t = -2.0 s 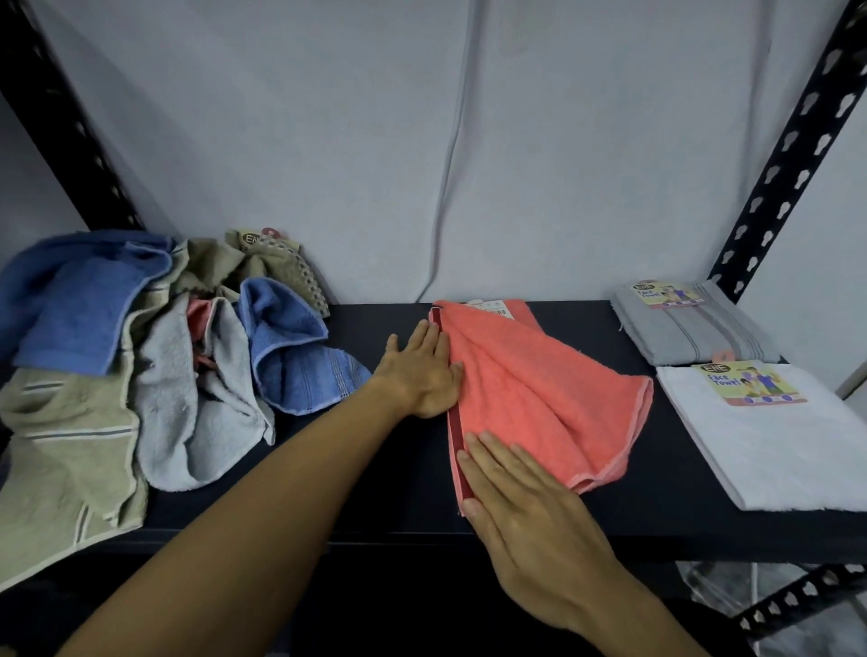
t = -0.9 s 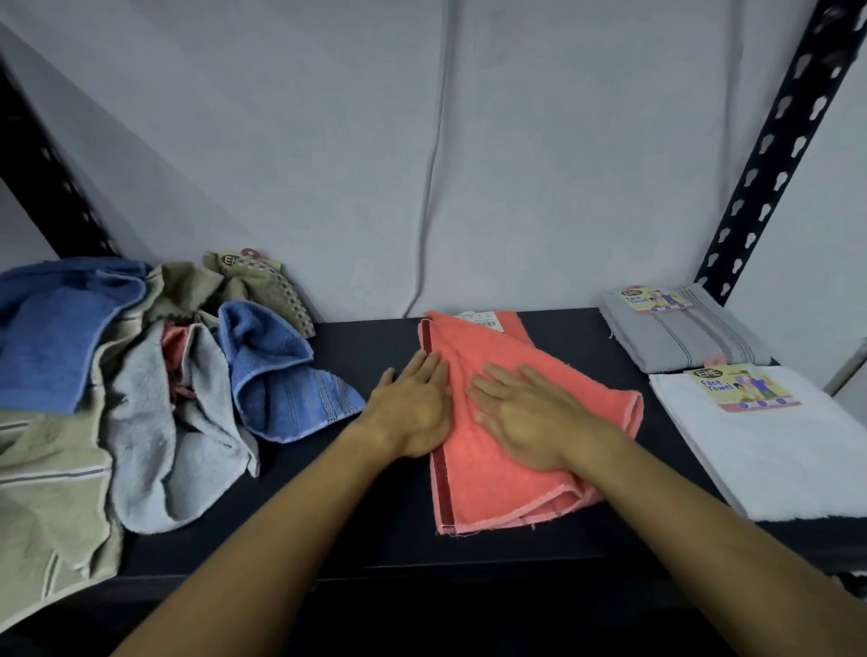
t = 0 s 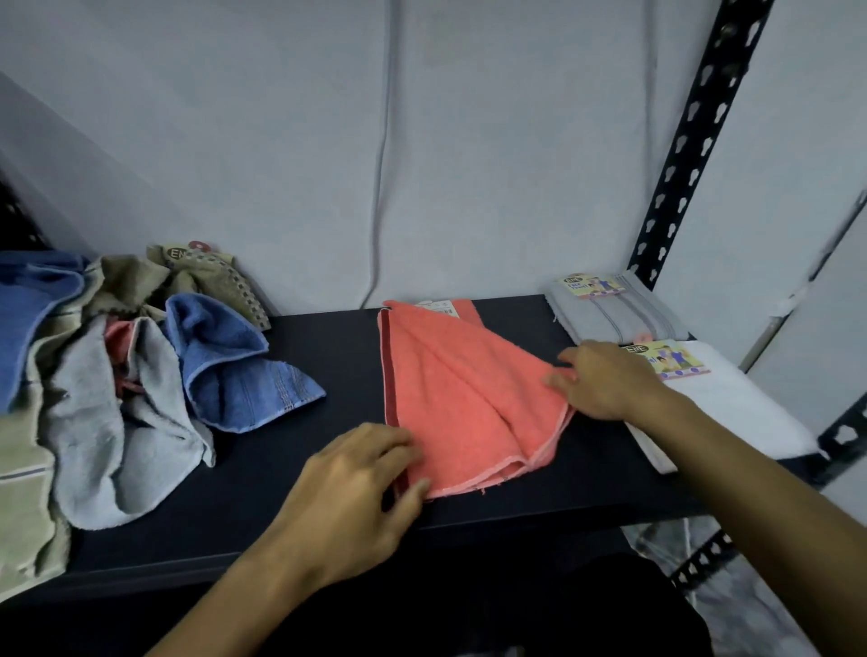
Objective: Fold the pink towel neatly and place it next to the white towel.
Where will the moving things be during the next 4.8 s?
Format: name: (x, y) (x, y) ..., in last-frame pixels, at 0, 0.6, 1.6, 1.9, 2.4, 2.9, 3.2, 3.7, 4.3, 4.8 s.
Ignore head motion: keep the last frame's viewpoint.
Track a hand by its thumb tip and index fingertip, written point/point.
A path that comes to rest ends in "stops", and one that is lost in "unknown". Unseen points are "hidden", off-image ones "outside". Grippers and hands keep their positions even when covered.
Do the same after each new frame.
pink striped towel: (463, 396) (470, 394) (445, 394) stops
left hand: (426, 483)/(423, 460) (388, 543)/(422, 492) (400, 511)/(400, 498) (400, 511)/(397, 498) (390, 371)/(386, 389) (385, 391)/(380, 401) (373, 388)/(382, 407) (382, 348)/(378, 373) (370, 362)/(377, 374) (418, 368)/(408, 358)
right hand: (544, 370)/(561, 364) (573, 343)/(563, 345) (407, 479)/(394, 477) (422, 481)/(394, 477) (401, 448)/(395, 437) (384, 463)/(383, 439) (386, 461)/(384, 437) (388, 464)/(384, 441) (391, 466)/(386, 445) (494, 400)/(487, 382)

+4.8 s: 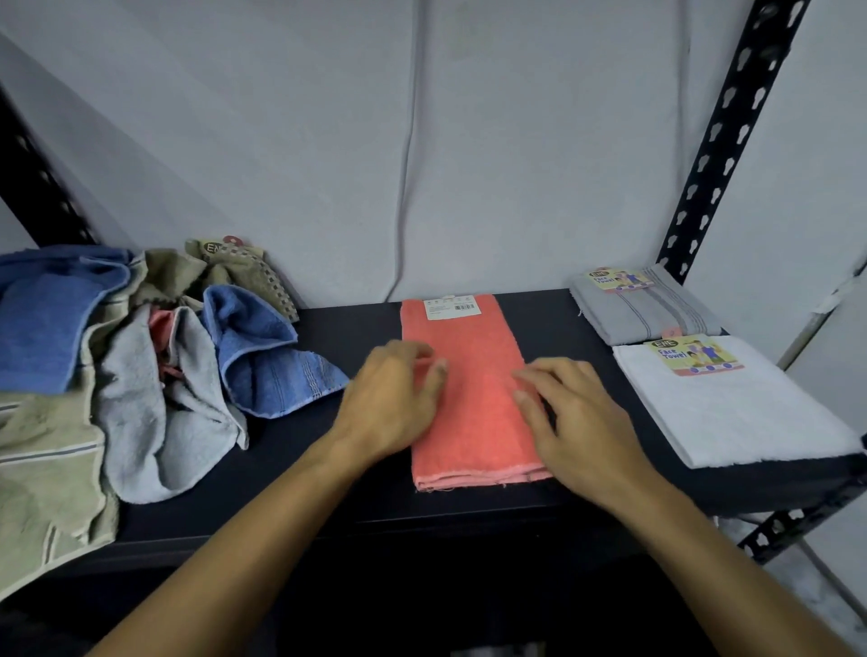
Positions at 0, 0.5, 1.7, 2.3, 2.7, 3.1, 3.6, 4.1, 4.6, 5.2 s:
pink striped towel: (471, 385) (471, 381) (480, 396) (465, 382) (489, 408) (489, 370) (475, 361) (466, 400) (461, 403) (462, 408)
left hand: (442, 358)/(432, 349) (466, 423)/(458, 380) (420, 336)/(434, 327) (425, 332)/(425, 337) (428, 370)/(428, 370) (434, 329)/(431, 314) (424, 399)/(426, 371) (403, 474)/(424, 446) (453, 380)/(442, 339) (450, 385)/(439, 348)
right hand: (518, 391)/(511, 373) (505, 438)/(495, 382) (512, 354)/(521, 352) (491, 337)/(493, 341) (499, 351)/(502, 348) (516, 317)/(505, 261) (544, 382)/(512, 348) (547, 472)/(492, 408) (464, 376)/(466, 337) (465, 381)/(467, 345)

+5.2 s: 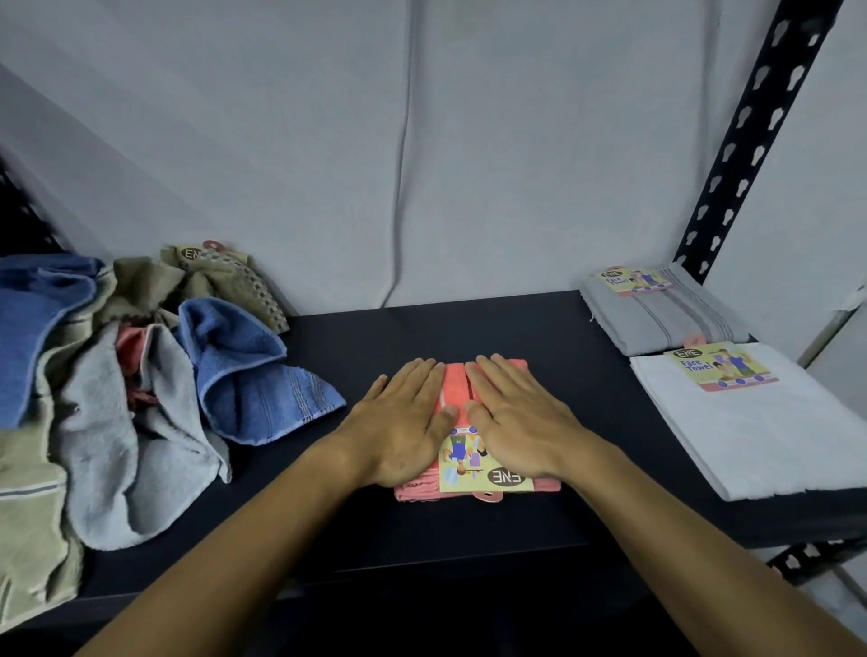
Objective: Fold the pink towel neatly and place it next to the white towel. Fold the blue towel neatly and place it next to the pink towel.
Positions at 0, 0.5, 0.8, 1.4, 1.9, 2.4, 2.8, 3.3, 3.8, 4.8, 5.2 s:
pink striped towel: (467, 428) (475, 427) (466, 435) (500, 421) (513, 410) (529, 326) (540, 312) (541, 310) (541, 312) (543, 319) (543, 319)
blue towel: (30, 322) (30, 322) (30, 322) (30, 322) (30, 322) (30, 322) (30, 322) (30, 322) (30, 322) (28, 341) (45, 345)
left hand: (454, 404)/(440, 361) (439, 403)/(435, 384) (430, 431)/(400, 465) (423, 453)/(429, 407) (505, 470)/(490, 384) (522, 361)/(506, 312) (535, 346)/(516, 301) (539, 345)/(519, 298) (504, 346)/(488, 287) (10, 276)/outside (21, 305)/outside
right hand: (470, 399)/(471, 358) (497, 370)/(497, 327) (497, 445)/(489, 415) (475, 507)/(473, 454) (548, 483)/(530, 435) (566, 363)/(545, 312) (583, 348)/(558, 297) (585, 345)/(561, 298) (550, 345)/(541, 293) (156, 411)/(146, 357) (168, 412)/(156, 360)

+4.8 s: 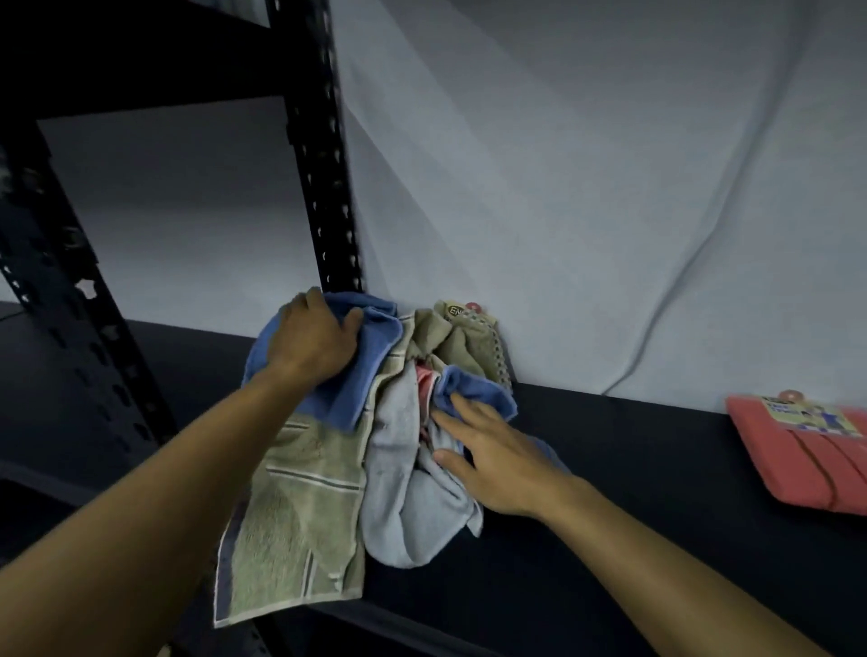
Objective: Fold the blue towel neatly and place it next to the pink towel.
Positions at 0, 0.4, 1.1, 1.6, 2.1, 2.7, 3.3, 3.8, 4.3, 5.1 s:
blue towel: (339, 358) (341, 360) (364, 223) (646, 376) (831, 426) (750, 609) outside hidden outside (737, 593)
left hand: (356, 310)/(313, 294) (343, 329)/(329, 322) (354, 136)/(330, 133) (580, 235)/(592, 241) (632, 378)/(630, 356) (590, 612)/(627, 599) (697, 392)/(631, 305) (821, 287)/(827, 285) (701, 299)/(707, 340) (627, 467)/(573, 424)
right hand: (435, 447)/(429, 396) (444, 452)/(436, 401) (481, 393)/(470, 373) (659, 386)/(641, 340) (839, 380)/(832, 398) (795, 479)/(756, 480) (812, 355)/(801, 349) outside (866, 352)/outside (749, 512)/(751, 454)

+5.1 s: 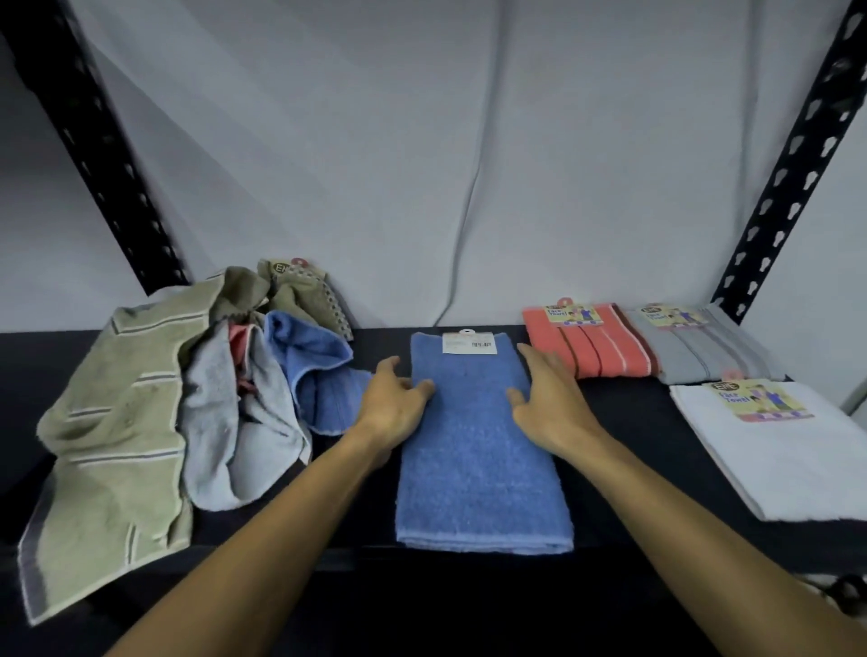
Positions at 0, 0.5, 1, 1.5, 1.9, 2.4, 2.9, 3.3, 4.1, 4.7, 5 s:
blue towel: (477, 442) (470, 431) (469, 440) (506, 435) (491, 434) (499, 435) (500, 441) (499, 436) (501, 450) (510, 446) (509, 447)
left hand: (431, 377)/(395, 352) (388, 438)/(399, 430) (403, 463)/(398, 480) (429, 487)/(400, 481) (428, 475)/(406, 484) (472, 436)/(479, 433) (436, 486)/(417, 501) (416, 453)/(411, 425) (430, 470)/(424, 420) (424, 478)/(421, 420) (423, 479)/(420, 418)
right hand: (514, 389)/(518, 347) (455, 517)/(453, 515) (494, 480)/(485, 470) (621, 426)/(635, 416) (479, 508)/(492, 455) (557, 473)/(520, 448) (504, 541)/(473, 500) (477, 543)/(449, 501) (593, 458)/(557, 413) (472, 545)/(453, 512) (479, 563)/(443, 522)

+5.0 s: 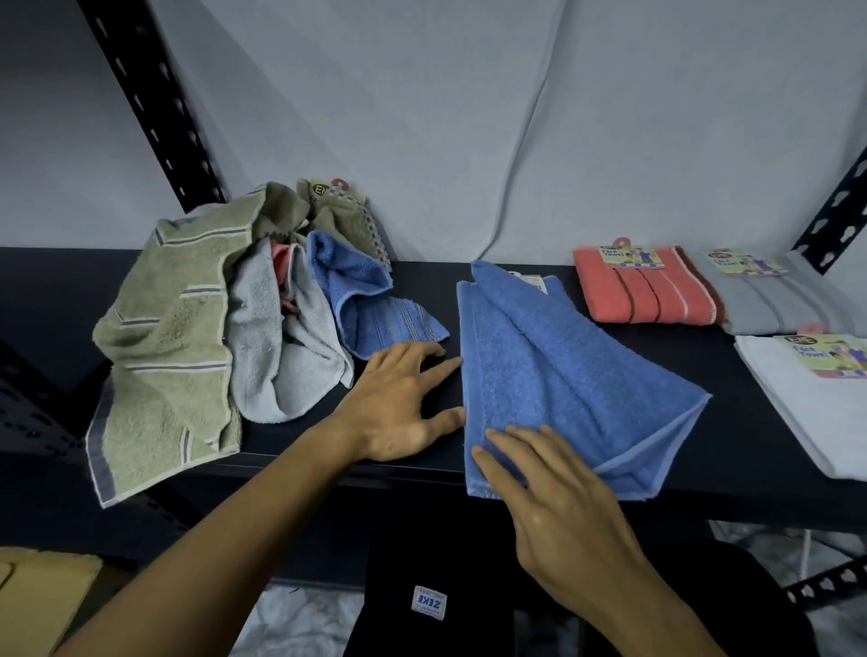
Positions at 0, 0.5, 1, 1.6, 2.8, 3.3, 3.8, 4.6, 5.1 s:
blue towel: (558, 383) (561, 378) (552, 351) (549, 352) (546, 354) (523, 350) (533, 345) (534, 360) (568, 422)
left hand: (466, 409)/(462, 351) (471, 357)/(470, 340) (491, 314)/(472, 284) (496, 301)/(473, 267) (481, 423)/(481, 386) (484, 432)/(474, 386) (472, 438)/(466, 407) (504, 493)/(496, 428) (493, 508)/(526, 496)
right hand: (521, 492)/(485, 451) (506, 492)/(490, 444) (503, 439)/(477, 403) (487, 482)/(501, 432) (666, 368)/(667, 373) (543, 331)/(542, 320) (487, 424)/(473, 414) (552, 492)/(556, 412) (661, 528)/(629, 502)

